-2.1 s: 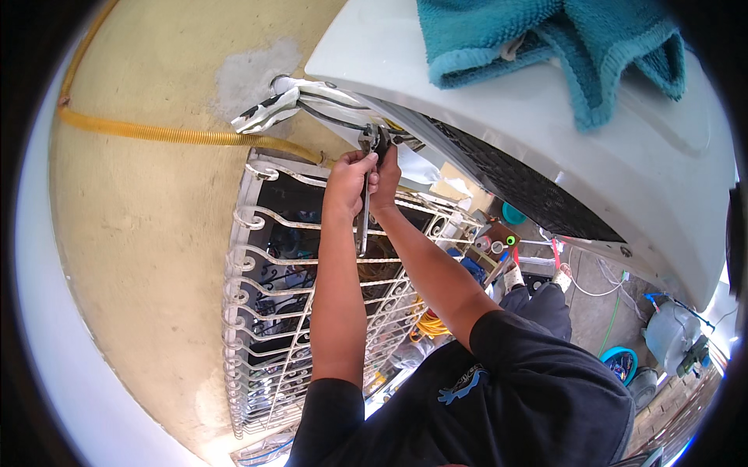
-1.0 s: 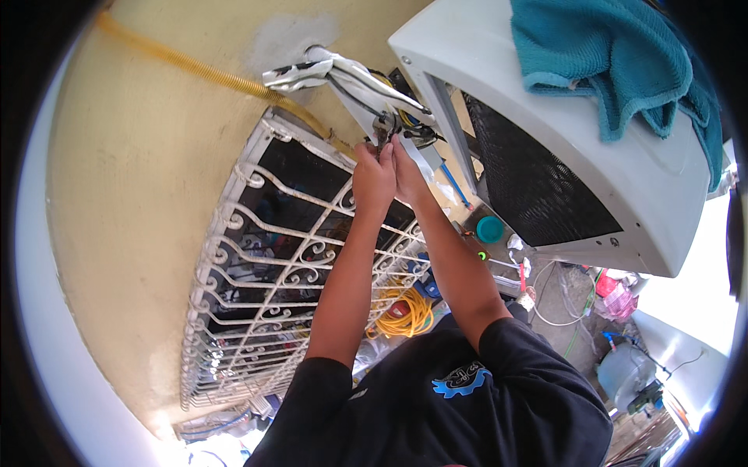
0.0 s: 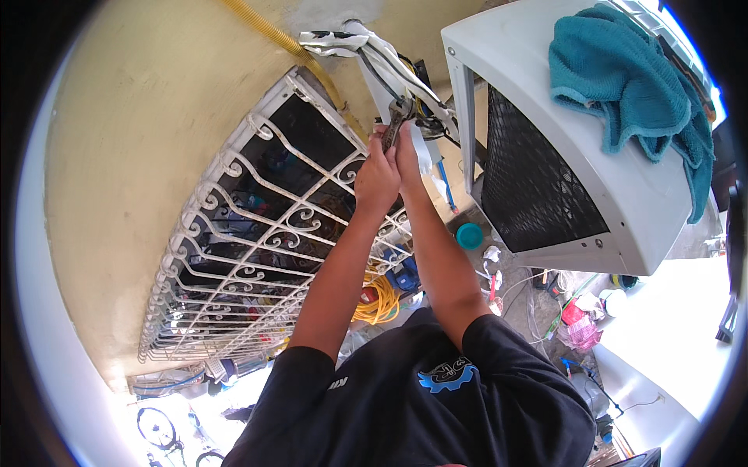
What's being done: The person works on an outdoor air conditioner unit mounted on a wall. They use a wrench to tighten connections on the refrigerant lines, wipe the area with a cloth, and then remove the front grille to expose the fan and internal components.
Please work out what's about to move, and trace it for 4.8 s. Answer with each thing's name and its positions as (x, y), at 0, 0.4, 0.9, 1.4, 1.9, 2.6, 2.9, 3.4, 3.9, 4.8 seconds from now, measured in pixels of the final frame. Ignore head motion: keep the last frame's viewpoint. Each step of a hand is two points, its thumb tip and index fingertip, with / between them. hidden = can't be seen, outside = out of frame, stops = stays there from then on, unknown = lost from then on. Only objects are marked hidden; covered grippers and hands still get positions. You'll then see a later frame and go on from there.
long adjustable wrench: (390, 133) (392, 129) (390, 131) (390, 131) (392, 134) (394, 135) (384, 159) (395, 158) (391, 157) (379, 152)
left hand: (392, 148)/(382, 134) (393, 149)/(388, 143) (392, 151)/(387, 148) (392, 152)/(386, 152) (388, 153)/(384, 132) (394, 153)/(388, 132) (390, 123)/(400, 140) (399, 110)/(410, 123) (399, 114)/(408, 125) (388, 106)/(392, 123)
right hand: (409, 122)/(378, 127) (405, 119)/(382, 133) (406, 118)/(385, 134) (405, 118)/(381, 130) (418, 119)/(381, 126) (417, 118)/(384, 129) (417, 119)/(384, 130) (418, 122)/(387, 123) (416, 120)/(408, 132) (408, 117)/(395, 128)

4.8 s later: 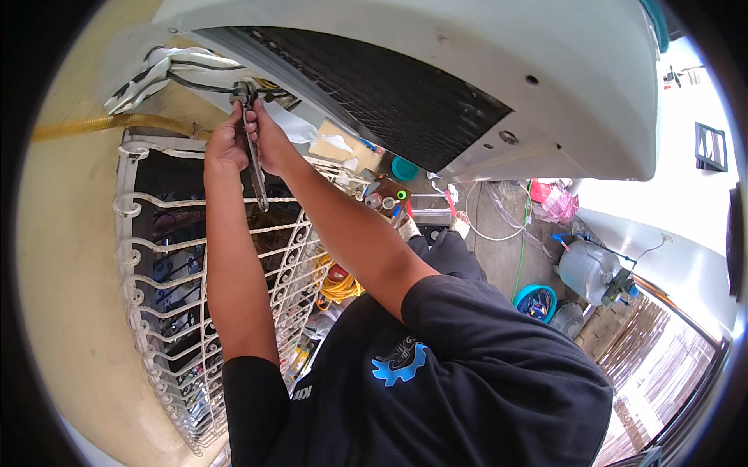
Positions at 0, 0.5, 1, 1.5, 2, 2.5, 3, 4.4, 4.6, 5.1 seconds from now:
long adjustable wrench: (250, 149) (248, 151) (253, 198) (249, 159) (247, 150) (245, 141) (243, 130) stops
left hand: (236, 101)/(247, 115) (232, 104)/(246, 115) (231, 120)/(243, 115) (234, 110)/(245, 111) (230, 124)/(231, 121) (240, 124)/(226, 119) (253, 148)/(242, 139) stops
right hand: (259, 99)/(251, 119) (256, 103)/(248, 121) (249, 116)/(240, 133) (256, 106)/(244, 123) (256, 101)/(241, 116) (253, 104)/(235, 118) (256, 107)/(240, 137) (246, 110)/(238, 136) stops

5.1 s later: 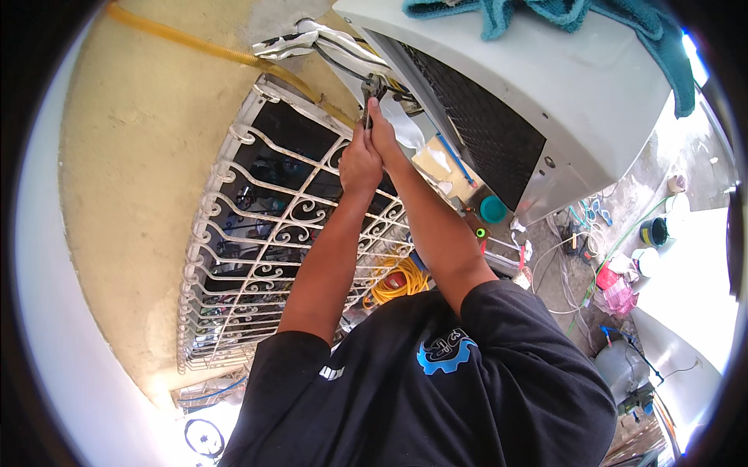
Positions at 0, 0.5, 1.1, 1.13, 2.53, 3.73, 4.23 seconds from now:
long adjustable wrench: (367, 113) (368, 114) (367, 118) (367, 117) (369, 122) (671, 302) hidden
adjustable wrench: (380, 92) (381, 92) (381, 94) (382, 94) (408, 199) (666, 341) outside
left hand: (369, 132)/(366, 123) (369, 132)/(363, 121) (367, 134)/(365, 125) (368, 135)/(366, 126) (369, 144)/(371, 148) (560, 367)/(595, 299) (450, 258)/(452, 237)
right hand: (373, 99)/(359, 120) (374, 98)/(358, 118) (373, 100)/(358, 124) (373, 101)/(358, 124) (392, 189)/(403, 203) (688, 350)/(682, 222) unknown

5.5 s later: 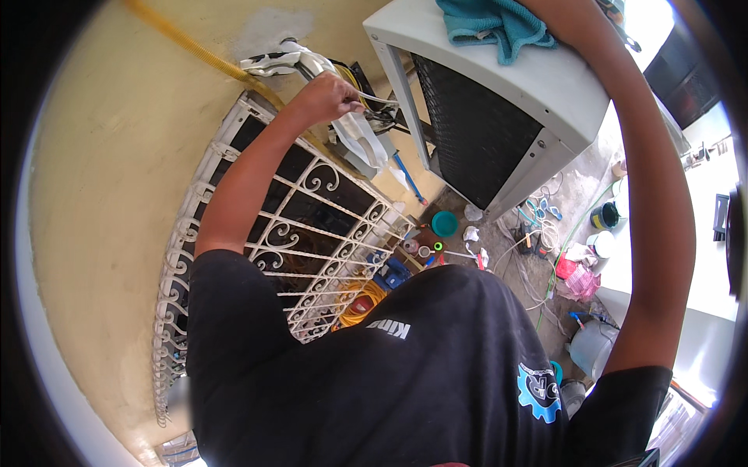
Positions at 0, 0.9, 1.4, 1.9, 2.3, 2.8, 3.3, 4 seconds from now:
white insulated pipe: (318, 63) (318, 63) (338, 63) (335, 59) (339, 64) (339, 68) (339, 68) (340, 89)
bundle of black and yellow cables: (363, 110) (354, 109) (375, 106) (375, 106) (375, 106) (344, 100) (336, 95) (338, 95)
left hand: (362, 108)/(353, 102) (353, 124)/(353, 117) (376, 105)/(373, 81) (374, 105)/(369, 77) (340, 76)/(336, 59) (294, 84)/(310, 76) (293, 76)/(312, 66) (322, 65)/(322, 62)

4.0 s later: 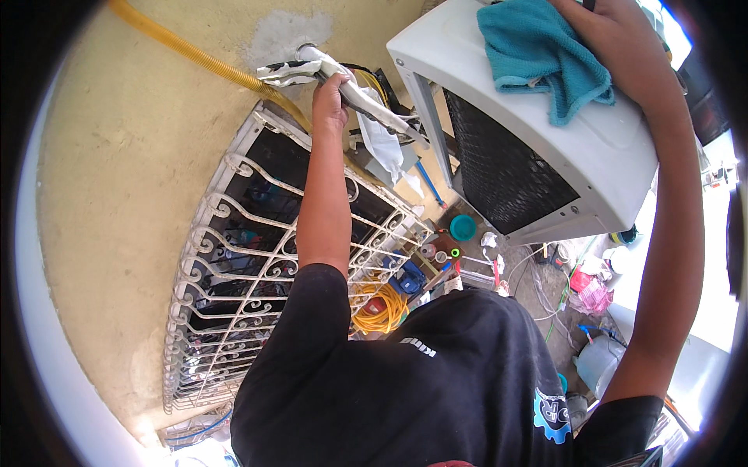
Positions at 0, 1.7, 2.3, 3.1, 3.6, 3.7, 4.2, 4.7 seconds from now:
white insulated pipe: (362, 98) (366, 85) (374, 91) (386, 86) (394, 82) (396, 82) (369, 79) (366, 80)
left hand: (344, 72)/(344, 67) (353, 67)/(346, 75) (355, 64)/(349, 74) (356, 56)/(348, 70) (348, 54)/(339, 60) (353, 60)/(346, 69) (355, 67)/(349, 74) (351, 69)/(345, 73)

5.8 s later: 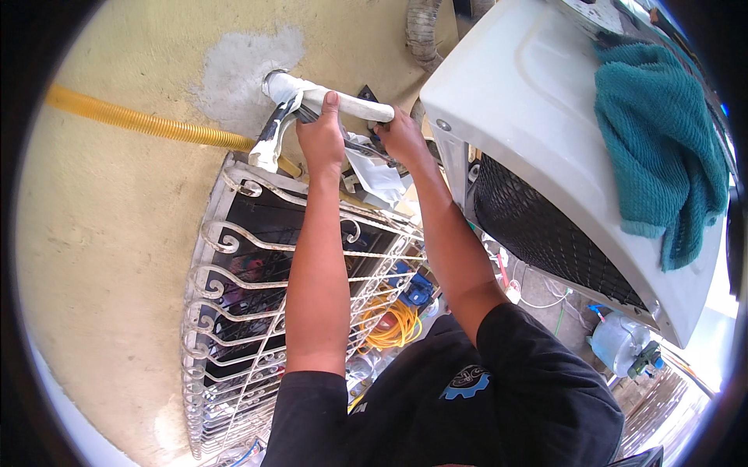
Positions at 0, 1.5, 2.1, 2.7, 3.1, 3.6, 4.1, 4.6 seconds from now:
white insulated pipe: (346, 104) (324, 103) (334, 97) (327, 106) stops
bundle of black and yellow cables: (362, 148) (362, 148) (369, 140) (400, 165) (389, 153) stops
left hand: (329, 92)/(331, 99) (341, 96)/(318, 103) (354, 102)/(334, 111) (391, 153)/(381, 135) (383, 153)/(377, 141) (383, 147)/(373, 139) (381, 144)/(374, 141) (377, 142)/(371, 134)
right hand: (379, 128)/(386, 119) (353, 130)/(358, 113) (386, 187)/(392, 164) (400, 176)/(410, 148) (389, 162)/(398, 151) (395, 161)/(402, 148) (397, 158)/(405, 151) (393, 153)/(402, 149)

